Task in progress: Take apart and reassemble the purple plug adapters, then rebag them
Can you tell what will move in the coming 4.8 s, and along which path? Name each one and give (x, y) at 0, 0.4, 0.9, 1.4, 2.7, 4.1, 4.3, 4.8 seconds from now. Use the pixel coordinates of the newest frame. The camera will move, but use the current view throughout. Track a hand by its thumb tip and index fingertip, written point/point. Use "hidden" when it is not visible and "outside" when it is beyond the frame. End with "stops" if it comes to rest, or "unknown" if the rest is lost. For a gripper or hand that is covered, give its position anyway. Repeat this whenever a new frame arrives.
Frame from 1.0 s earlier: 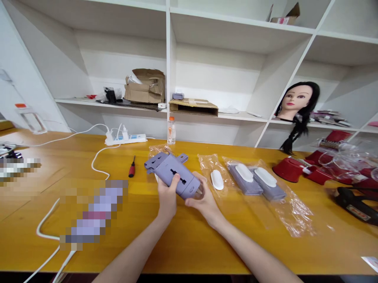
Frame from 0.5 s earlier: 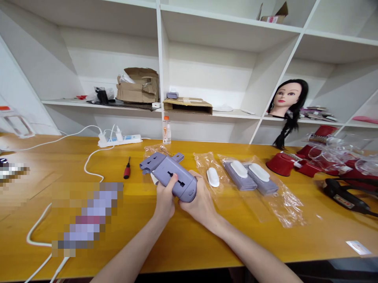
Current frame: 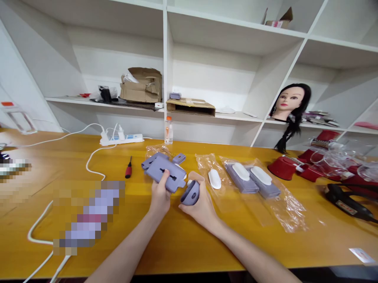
purple plug adapter body: (166, 172) (174, 178) (176, 177) (176, 179) (159, 173) (168, 175) (169, 175) (172, 175)
purple adapter end cap: (190, 193) (194, 193) (197, 191) (197, 191) (199, 183) (190, 191) (191, 190) (194, 191)
left hand: (168, 171)/(165, 166) (179, 177)/(175, 172) (180, 178)/(175, 173) (179, 177)/(179, 174) (164, 170)/(161, 167) (176, 177)/(170, 170) (176, 176)/(171, 170) (179, 178)/(174, 171)
right hand: (182, 205)/(192, 182) (184, 205)/(197, 176) (188, 203)/(198, 176) (187, 204)/(198, 176) (200, 191)/(200, 175) (192, 193)/(192, 179) (192, 191)/(194, 179) (195, 190)/(195, 178)

